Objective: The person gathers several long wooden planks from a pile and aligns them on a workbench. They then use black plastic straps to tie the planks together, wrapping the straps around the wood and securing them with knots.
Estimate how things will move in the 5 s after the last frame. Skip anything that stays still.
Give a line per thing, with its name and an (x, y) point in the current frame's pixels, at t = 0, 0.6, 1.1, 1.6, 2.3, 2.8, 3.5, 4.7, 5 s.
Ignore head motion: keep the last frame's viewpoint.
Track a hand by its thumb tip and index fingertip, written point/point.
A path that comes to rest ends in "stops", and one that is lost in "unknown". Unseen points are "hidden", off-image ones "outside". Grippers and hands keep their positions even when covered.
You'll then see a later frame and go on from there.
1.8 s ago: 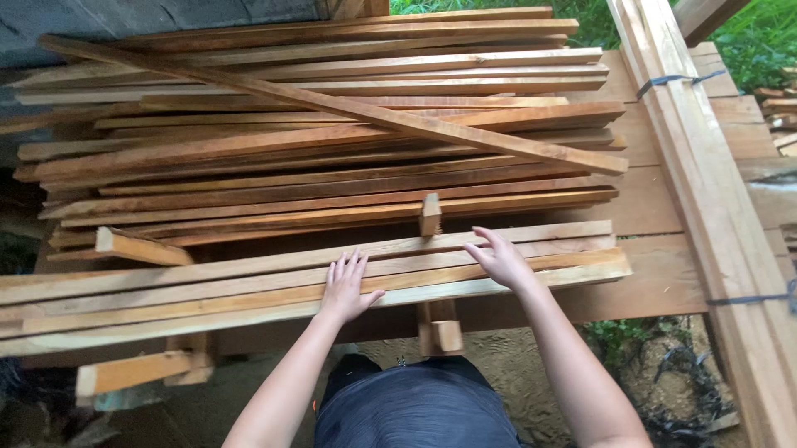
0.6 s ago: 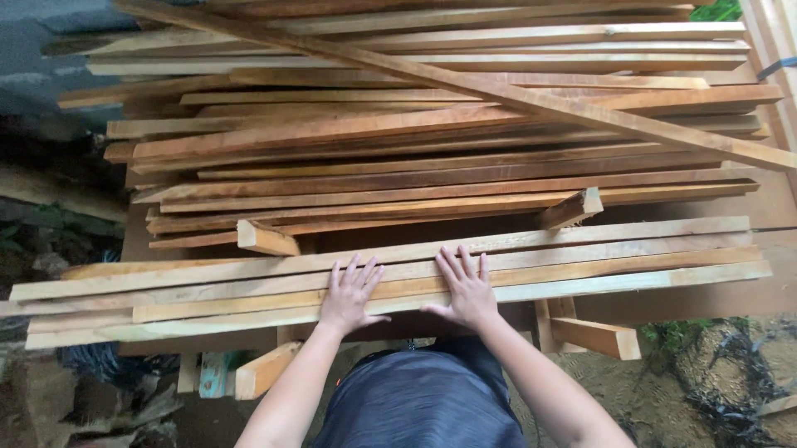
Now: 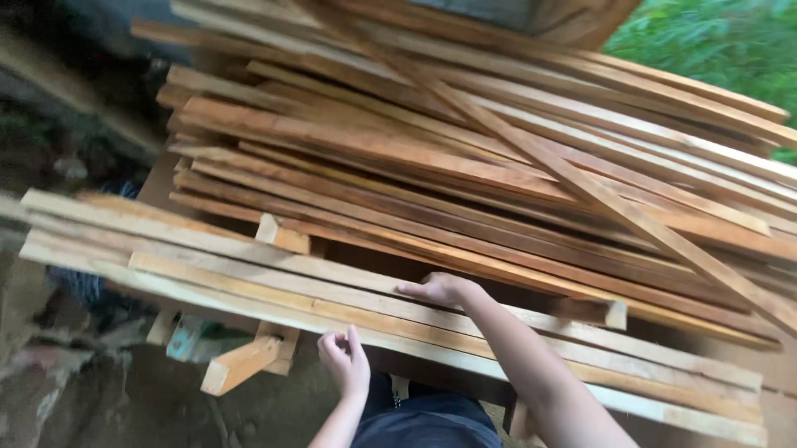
bundle of long pale wooden planks: (380, 314) (380, 305) (376, 297) (365, 294) (336, 292) (314, 294) (317, 297) (328, 290) (332, 293)
left hand: (354, 329)/(345, 335) (333, 302)/(358, 297) (316, 292)/(341, 296) (312, 340)/(325, 338) (169, 276)/(213, 272) (178, 284)/(215, 281) (167, 277)/(195, 277) (185, 270)/(197, 272) (186, 274)/(195, 275)
right hand: (399, 290)/(424, 293) (402, 285)/(414, 286) (394, 277)/(413, 278) (375, 270)/(379, 263) (205, 234)/(251, 237) (162, 213)/(228, 226) (176, 210)/(230, 222) (200, 223)/(242, 230) (207, 228)/(244, 235)

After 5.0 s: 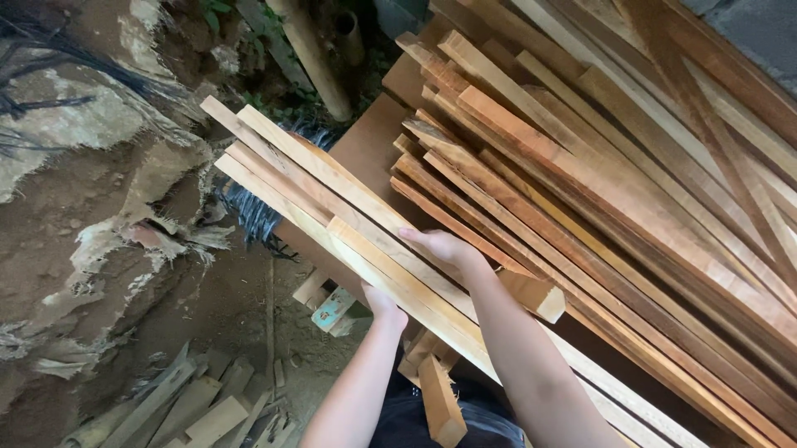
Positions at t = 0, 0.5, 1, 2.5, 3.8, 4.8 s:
bundle of long pale wooden planks: (517, 363) (548, 391) (565, 411) (566, 405) (562, 397) (561, 397)
left hand: (363, 267)/(359, 263) (464, 321)/(462, 290) (487, 369)/(484, 326) (512, 411)/(566, 378) (517, 414)/(569, 386) (517, 415)/(571, 388)
right hand: (405, 232)/(417, 241) (471, 322)/(480, 301) (571, 417)/(615, 403) outside/(619, 420) (598, 400)/(617, 390) (604, 405)/(602, 400)

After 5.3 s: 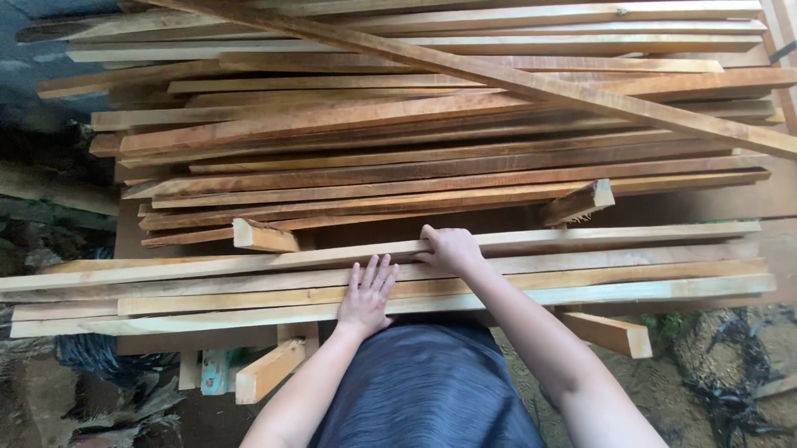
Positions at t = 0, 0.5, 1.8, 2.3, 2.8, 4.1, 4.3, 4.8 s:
bundle of long pale wooden planks: (398, 276) (395, 276) (395, 279) (394, 280) (396, 280) (414, 278) (417, 277) (404, 280)
left hand: (392, 316)/(395, 266) (386, 313)/(397, 265) (388, 313)/(397, 267) (388, 316)/(398, 268) (391, 315)/(398, 268) (390, 315)/(396, 266) (402, 316)/(388, 287) (338, 280)/(348, 288)
right hand: (422, 258)/(427, 239) (416, 263)/(421, 241) (408, 256)/(415, 242) (408, 260)/(417, 243) (401, 255)/(417, 249) (490, 277)/(490, 304) (497, 277)/(490, 286) (499, 285)/(491, 289)

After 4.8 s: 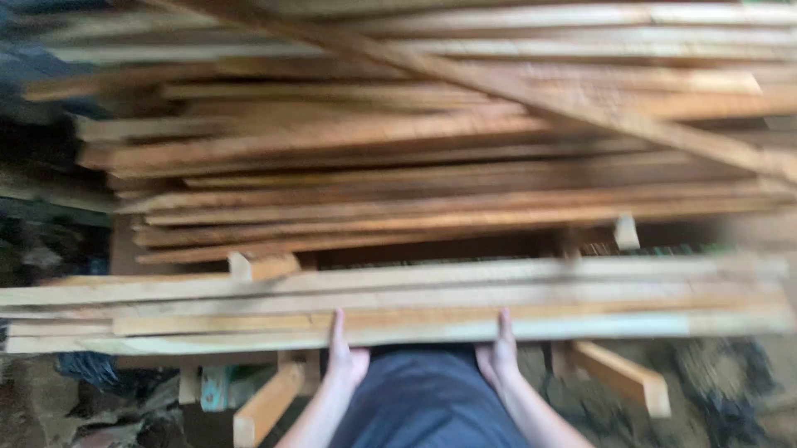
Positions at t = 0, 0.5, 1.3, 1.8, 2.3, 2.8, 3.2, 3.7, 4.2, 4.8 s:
bundle of long pale wooden planks: (405, 305) (399, 298) (401, 297) (390, 289) (366, 309) (345, 307) (321, 323) (321, 324) (334, 312) (324, 294)
left hand: (337, 310)/(348, 312) (329, 311)/(351, 319) (387, 336)/(378, 279) (392, 308)/(370, 268) (154, 377)/(146, 363) (220, 334)/(241, 347) (181, 340)/(216, 343) (185, 343)/(221, 343) (178, 356)/(206, 357) (159, 374)/(141, 372)
right hand: (504, 311)/(494, 309) (502, 294)/(491, 295) (426, 334)/(423, 274) (400, 306)/(411, 261) (252, 333)/(242, 308) (194, 318)/(233, 291) (160, 319)/(232, 295) (160, 316)/(225, 297) (202, 305)/(221, 285) (124, 410)/(129, 399)

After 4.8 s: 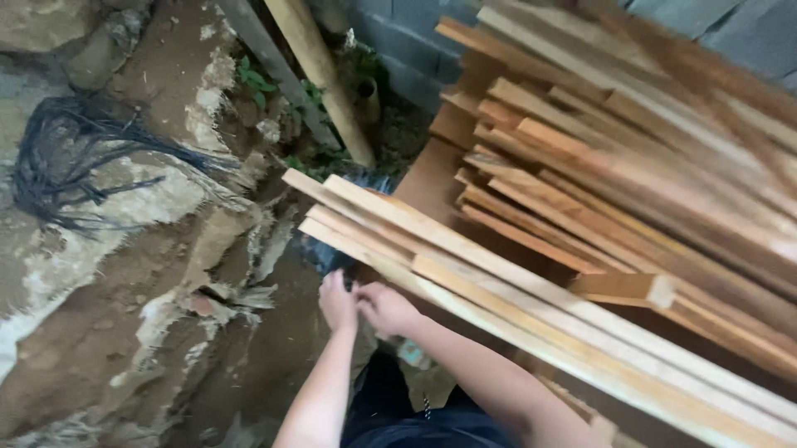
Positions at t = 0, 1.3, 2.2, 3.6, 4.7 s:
bundle of long pale wooden planks: (610, 342) (610, 342) (598, 356) (594, 371) (594, 371)
black plastic strap: (350, 281) (514, 253) (526, 326) (519, 310) (516, 273)
left hand: (357, 285)/(343, 271) (353, 288)/(336, 279) (422, 303)/(435, 293) (454, 331)/(461, 333) (492, 308)/(499, 320)
right hand: (359, 306)/(358, 297) (510, 258)/(512, 258) (485, 263)/(489, 268) (502, 263)/(497, 267) (511, 271)/(505, 271)

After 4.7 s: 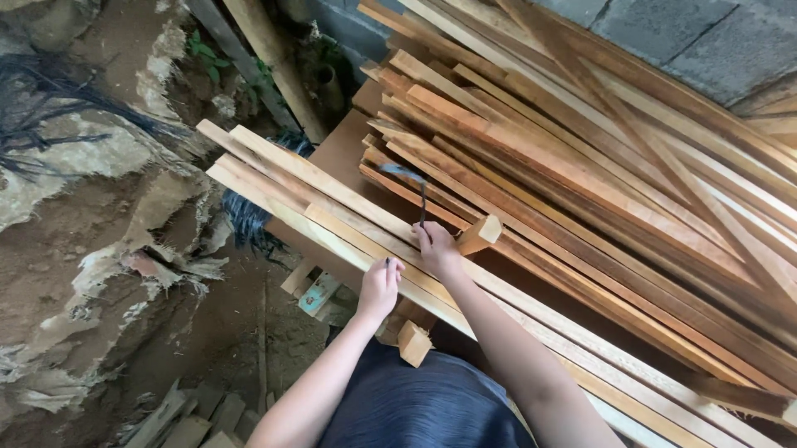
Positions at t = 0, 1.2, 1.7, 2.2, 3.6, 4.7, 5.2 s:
left hand: (393, 260)/(402, 273) (422, 228)/(425, 230) (412, 231)/(402, 238) (410, 241)/(410, 244) (422, 234)/(421, 233) (426, 244)/(422, 242) (424, 246)/(424, 242)
right hand: (416, 229)/(414, 232) (411, 249)/(410, 244) (412, 238)/(416, 248) (419, 225)/(417, 231) (416, 243)/(415, 244) (423, 231)/(418, 239) (427, 245)/(422, 239)

